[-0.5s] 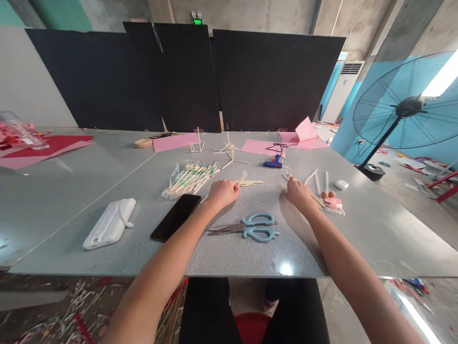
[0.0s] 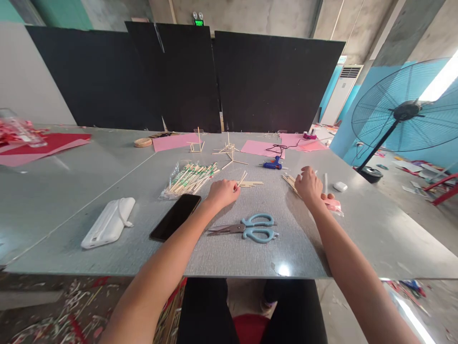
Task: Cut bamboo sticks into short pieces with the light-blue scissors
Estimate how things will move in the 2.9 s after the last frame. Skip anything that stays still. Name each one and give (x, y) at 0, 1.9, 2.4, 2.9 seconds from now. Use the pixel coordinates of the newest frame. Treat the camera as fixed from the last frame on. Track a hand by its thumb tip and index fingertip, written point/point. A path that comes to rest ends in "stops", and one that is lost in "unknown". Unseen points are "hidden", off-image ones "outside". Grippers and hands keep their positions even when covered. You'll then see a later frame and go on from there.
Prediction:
short bamboo sticks: (241, 180) (243, 175) (228, 165) (227, 153)
left hand: (237, 188)/(234, 191) (239, 184)/(236, 187) (229, 171)/(227, 176) (228, 165)/(237, 171)
right hand: (300, 177)/(300, 172) (289, 174)/(284, 170) unknown

